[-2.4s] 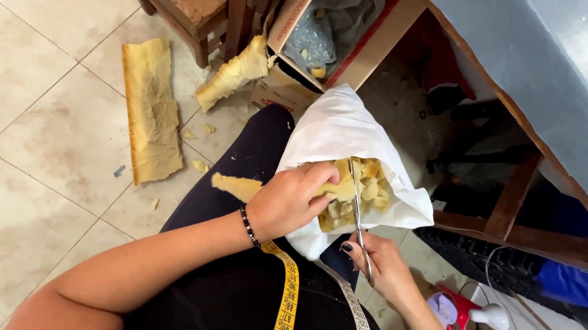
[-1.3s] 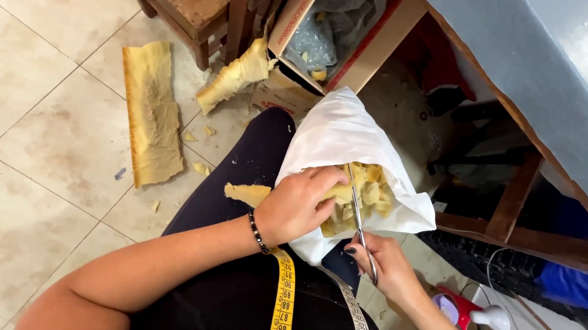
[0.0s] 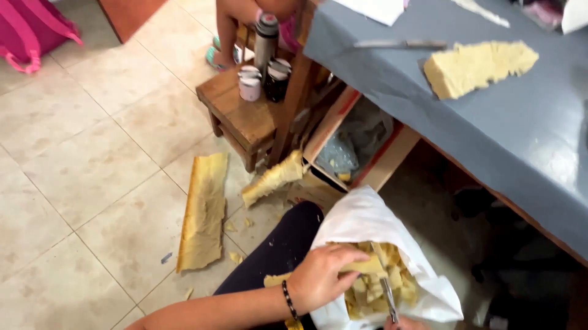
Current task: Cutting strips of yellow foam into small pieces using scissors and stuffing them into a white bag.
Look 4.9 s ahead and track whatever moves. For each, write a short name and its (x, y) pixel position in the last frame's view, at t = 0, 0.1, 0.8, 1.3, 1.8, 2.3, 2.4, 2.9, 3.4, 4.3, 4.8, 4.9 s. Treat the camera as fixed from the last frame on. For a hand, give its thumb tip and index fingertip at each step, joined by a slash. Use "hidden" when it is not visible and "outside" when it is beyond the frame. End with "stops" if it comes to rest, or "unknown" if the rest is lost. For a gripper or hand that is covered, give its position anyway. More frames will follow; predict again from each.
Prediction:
metal scissors: (393, 308) (393, 307) (389, 304) (386, 315) (388, 306) (383, 312) (382, 306) (389, 309) (380, 296) (379, 306) (382, 317) (380, 315)
thin yellow foam strip: (326, 273) (325, 274) (333, 274) (328, 277) (348, 266) (347, 273) (354, 269) (355, 265) (357, 276) (356, 268) (353, 263) (355, 262)
left hand: (357, 272)/(369, 257) (357, 274)/(367, 258) (357, 279)/(363, 265) (369, 284)/(376, 278) (340, 276)/(350, 270) (359, 290)/(372, 281) (357, 282)/(370, 273) (346, 281)/(361, 265) (335, 294)/(357, 267) (335, 277)/(349, 268) (334, 275)/(346, 267) (339, 271)/(349, 265)

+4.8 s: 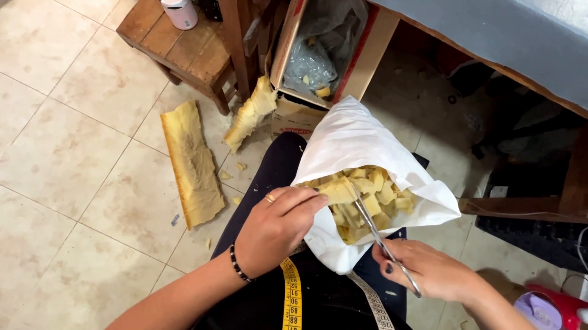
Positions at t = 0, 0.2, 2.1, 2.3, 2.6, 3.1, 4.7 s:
metal scissors: (376, 234) (374, 232) (371, 223) (369, 223) (367, 223) (363, 223) hidden
left hand: (312, 211)/(323, 199) (317, 205)/(326, 197) (322, 208)/(335, 200) (317, 199)/(330, 193) (333, 198)/(340, 192) (330, 208)/(340, 203) (367, 197)/(369, 157)
right hand: (383, 266)/(389, 270) (376, 260)/(384, 265) (366, 238)/(378, 248) unknown

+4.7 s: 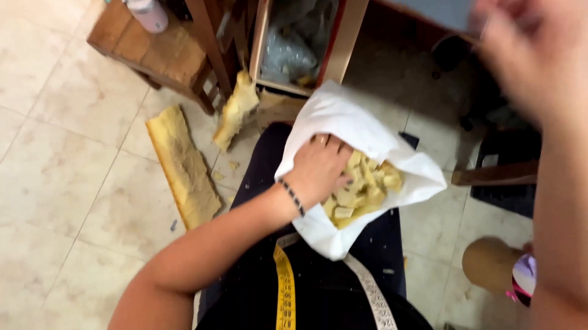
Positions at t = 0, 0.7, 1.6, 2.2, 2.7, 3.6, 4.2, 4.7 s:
left hand: (353, 181)/(350, 141) (363, 205)/(360, 165) (362, 200)/(372, 161) (354, 208)/(373, 169) (350, 164)/(365, 152) (298, 168)/(265, 178) (295, 188)/(284, 197) (345, 187)/(334, 190)

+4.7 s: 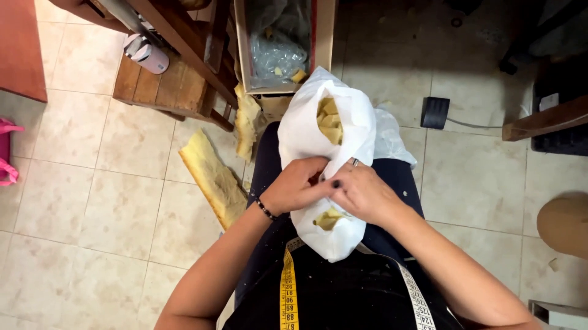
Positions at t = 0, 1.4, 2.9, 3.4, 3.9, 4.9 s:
metal scissors: hidden hidden outside outside outside (388, 212)
wide yellow foam strip: hidden hidden outside outside outside (258, 231)
left hand: (332, 178)/(326, 182) (325, 161)/(313, 181) (335, 235)/(315, 220) outside outside (212, 274)/(208, 219)
right hand: (328, 186)/(339, 192) (364, 161)/(372, 144) (410, 96)/(401, 86) outside outside (417, 249)/(431, 247)

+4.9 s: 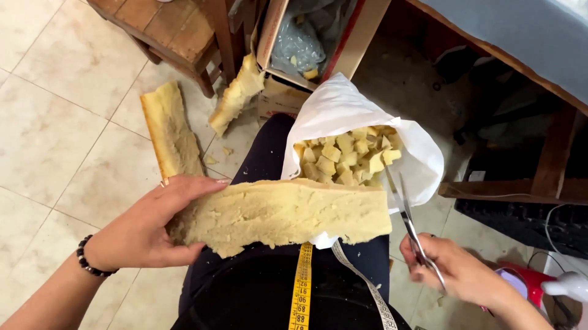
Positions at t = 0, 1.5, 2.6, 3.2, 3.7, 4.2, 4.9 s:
metal scissors: (411, 231) (397, 233) (379, 220) (374, 231) (370, 221) (390, 237) (381, 215)
wide yellow foam strip: (283, 215) (280, 194) (284, 198) (300, 207) (288, 198) (288, 198) (290, 193)
left hand: (205, 246)/(223, 186) (215, 229)/(243, 175) (223, 242)/(247, 179) (234, 247)/(266, 198) (232, 237)/(256, 179) (225, 230)/(259, 175) (228, 221)/(266, 170)
right hand: (408, 269)/(413, 270) (407, 258)/(397, 271) (374, 240)/(378, 263) (369, 243)/(362, 257) (360, 236)/(369, 262) (394, 263)/(391, 263) (378, 240)/(377, 249)

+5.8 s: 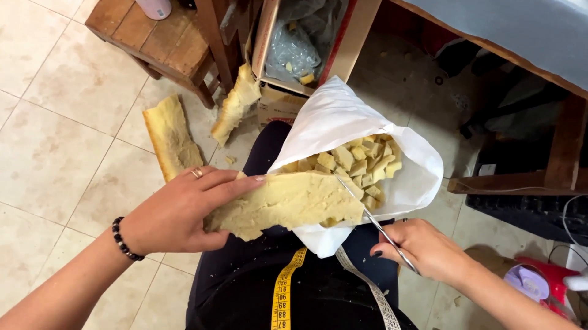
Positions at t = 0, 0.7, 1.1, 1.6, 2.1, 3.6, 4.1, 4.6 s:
metal scissors: (377, 225) (386, 246) (363, 234) (362, 240) (351, 227) (508, 88) outside outside
wide yellow foam strip: (285, 202) (283, 206) (292, 213) (288, 203) (289, 209) (357, 26) outside outside
left hand: (226, 232)/(261, 181) (233, 246)/(251, 188) (253, 262)/(273, 206) (250, 253)/(261, 190) (253, 253)/(274, 196) (313, 89)/outside outside (468, 177)/(559, 138)
right hand: (374, 251)/(390, 254) (392, 275)/(383, 273) (357, 241)/(354, 256) (362, 250)/(355, 263) (344, 237)/(347, 262) (511, 127)/(495, 122) outside (489, 141)/(482, 124)

